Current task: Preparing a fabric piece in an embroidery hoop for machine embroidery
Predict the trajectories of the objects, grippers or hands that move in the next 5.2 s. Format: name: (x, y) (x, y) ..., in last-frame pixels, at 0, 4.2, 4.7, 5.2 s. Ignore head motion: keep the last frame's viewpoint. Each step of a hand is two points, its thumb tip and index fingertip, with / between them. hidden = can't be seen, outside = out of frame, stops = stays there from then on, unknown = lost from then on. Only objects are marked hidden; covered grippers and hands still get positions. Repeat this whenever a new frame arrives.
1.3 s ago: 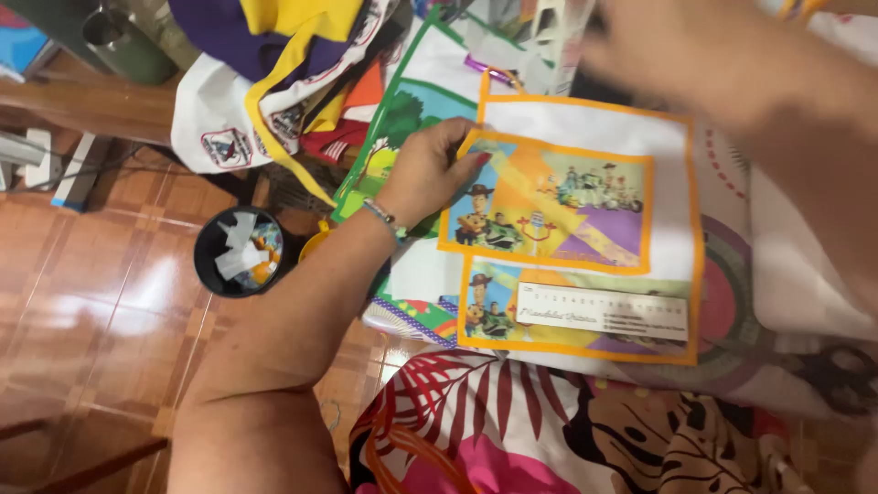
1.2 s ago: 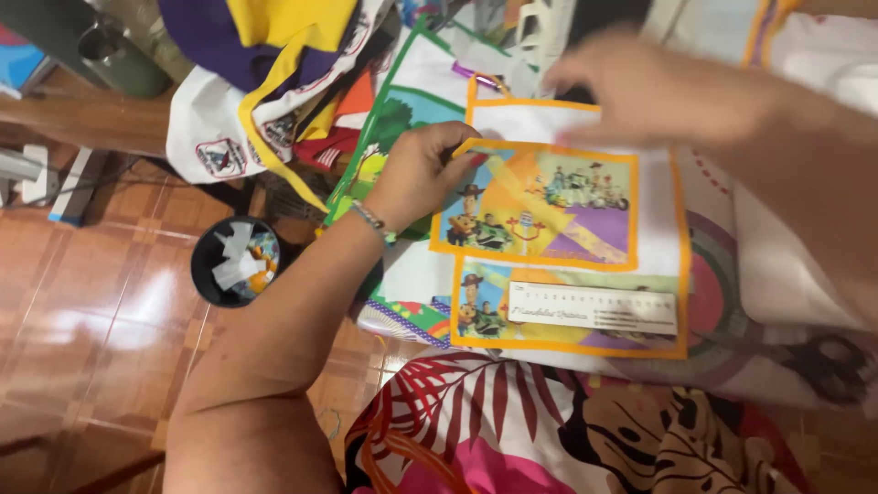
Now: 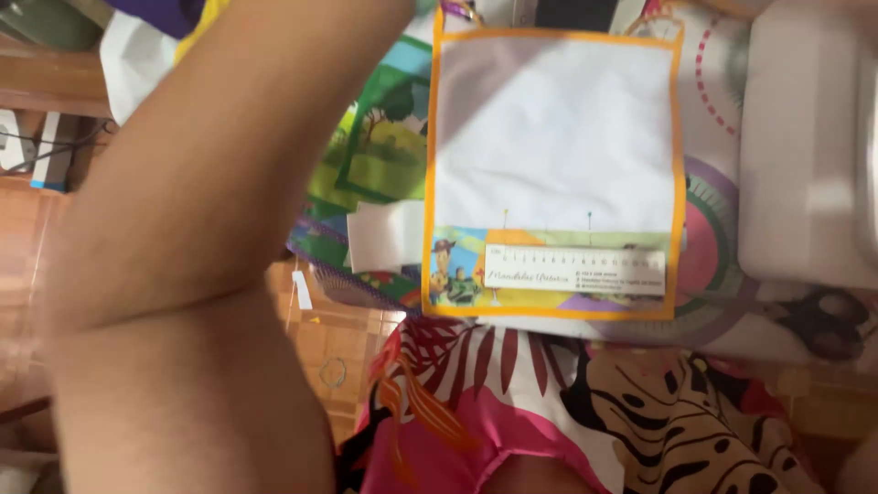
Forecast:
white bib with orange trim and cartoon border: (554, 176) (577, 195) (567, 204) (577, 167)
left hand: (519, 55)/(494, 86) (473, 104)/(437, 86) (475, 255)/(420, 186) (461, 187)/(472, 140)
right hand: (710, 152)/(688, 158) (683, 328)/(675, 316) (673, 277)/(694, 221) (691, 176)/(680, 148)

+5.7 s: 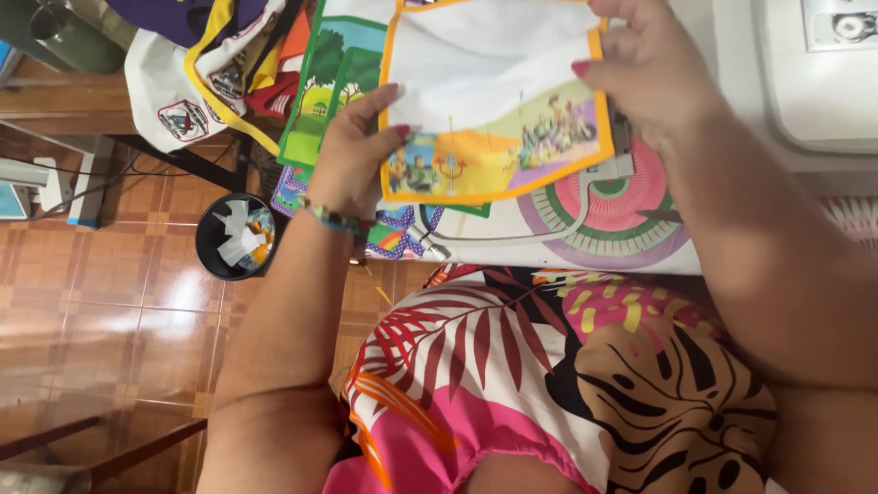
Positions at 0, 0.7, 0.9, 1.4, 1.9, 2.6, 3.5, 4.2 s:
white bib with orange trim and cartoon border: (494, 93) (501, 107) (504, 112) (505, 107) (479, 100) (486, 102) (495, 105) (499, 106)
left hand: (406, 130)/(402, 93) (422, 163)/(405, 101) (432, 178)/(393, 93) (421, 154)/(412, 97) (397, 125)/(363, 98) (391, 128)/(350, 144) (407, 138)/(382, 137) (410, 142)/(402, 137)
right hand: (580, 65)/(594, 17) (584, 126)/(569, 55) (588, 136)/(565, 65) (590, 120)/(566, 68) (566, 129)/(548, 91) (579, 127)/(566, 103) (583, 139)/(575, 96) (585, 134)/(573, 105)

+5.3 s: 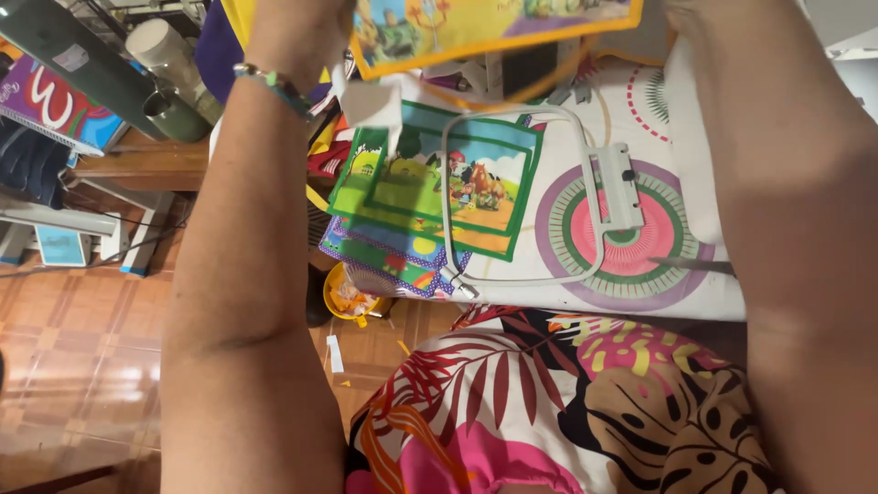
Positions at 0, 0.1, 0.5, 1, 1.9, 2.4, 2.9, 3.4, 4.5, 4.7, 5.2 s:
white bib with orange trim and cartoon border: (497, 21) (503, 50) (513, 141) (510, 148) (512, 158) (514, 158) (511, 155) (513, 148) stops
grey inner embroidery hoop: (766, 119) (766, 119) (766, 119) (766, 119) (766, 119) (766, 119) (766, 119) (766, 119) (820, 166) (766, 229) (483, 196)
white stabilizer strip: (370, 107) (372, 135) (408, 231) (393, 233) (366, 202) stops
left hand: (381, 20)/(367, 25) (371, 19)/(357, 6) (438, 180)/(429, 182) (440, 188)/(421, 189) (503, 208)/(499, 164) (488, 207)/(478, 158) (486, 214)/(473, 157) stops
right hand: (589, 50)/(594, 49) (588, 74)/(590, 55) (594, 148)/(575, 128) (584, 171)/(578, 148) (593, 184)/(584, 167) (590, 186)/(581, 166) (548, 80)/(531, 56) (563, 107)/(564, 55) (841, 271)/(835, 262) (761, 366)/(687, 306) (487, 290)/(449, 272)

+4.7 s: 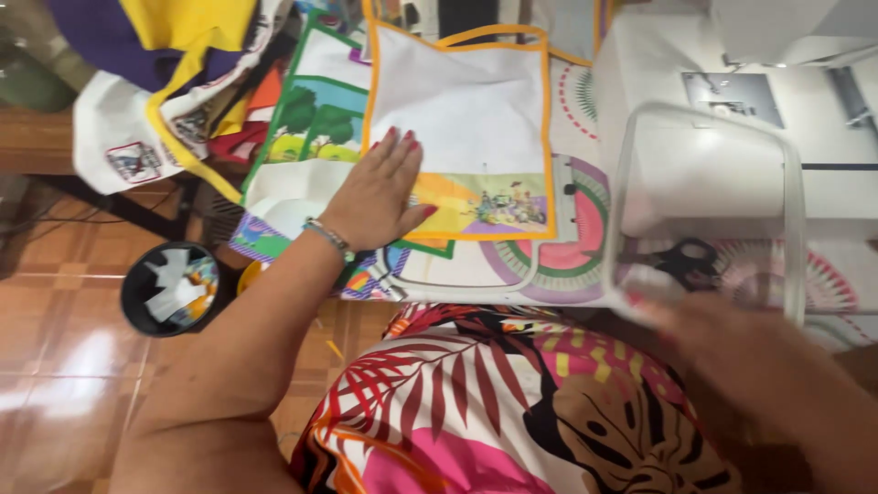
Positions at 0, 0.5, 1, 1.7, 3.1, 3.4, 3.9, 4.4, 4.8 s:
grey inner embroidery hoop: (707, 220) (446, 188) (454, 177) (454, 183) (454, 170) (488, 177) (696, 171) (690, 129) (690, 129)
white stabilizer strip: (292, 192) (292, 192) (292, 192) (292, 192) (384, 169) (378, 164) (376, 157) (377, 158) (377, 143)
left hand: (434, 208)/(420, 146) (438, 208)/(421, 141) (439, 203)/(422, 140) (435, 202)/(423, 141) (433, 200)/(427, 144) (430, 204)/(417, 159) (434, 198)/(393, 203) (432, 202)/(393, 209) (425, 183)/(414, 187)
right hand: (695, 345)/(632, 293) (445, 286)/(404, 268) (448, 279)/(418, 248) (514, 181)/(512, 148) (469, 275)/(448, 251) (525, 300)/(482, 269) (682, 275)/(674, 266) (743, 236)/(736, 198) (540, 206)/(520, 180)

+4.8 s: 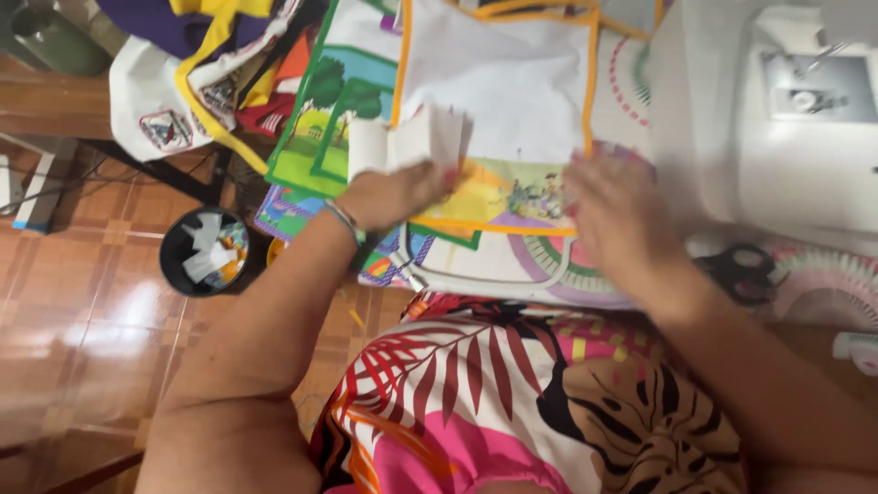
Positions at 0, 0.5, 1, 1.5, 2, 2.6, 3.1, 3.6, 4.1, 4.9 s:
white bib with orange trim and cartoon border: (491, 121) (489, 120) (497, 122) (493, 117) (492, 121) (495, 131) (498, 158) (498, 163) (501, 168) (504, 151)
white stabilizer strip: (405, 143) (279, 145) (274, 172) stops
left hand: (455, 182)/(443, 182) (395, 150)/(409, 94) (417, 144)/(426, 117) (423, 147)/(380, 134) (419, 148)/(369, 155) (425, 150)/(385, 134) (423, 174)/(377, 162) (422, 176)/(375, 163) (421, 178)/(425, 145) (435, 204)/(428, 146)
right hand: (579, 213)/(559, 183) (577, 203)/(571, 170) (567, 166)/(596, 142) (561, 166)/(585, 150) (557, 167)/(592, 166) (563, 167)/(595, 129) (568, 197)/(585, 145) (573, 199)/(577, 171) (577, 202)/(573, 177) unknown

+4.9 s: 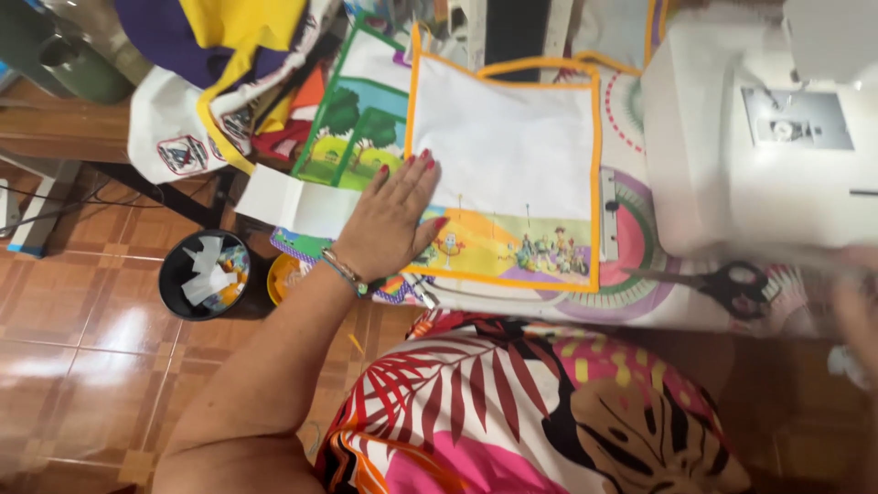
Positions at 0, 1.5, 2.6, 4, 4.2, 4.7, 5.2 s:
grey inner embroidery hoop: hidden (511, 156) (531, 134) (532, 114) (537, 112) (550, 112) (527, 125)
left hand: (443, 223)/(437, 169) (451, 225)/(439, 166) (433, 179)/(426, 135) (430, 199)/(433, 151) (430, 199)/(433, 148) (421, 183)/(430, 151) (421, 189)/(429, 153)

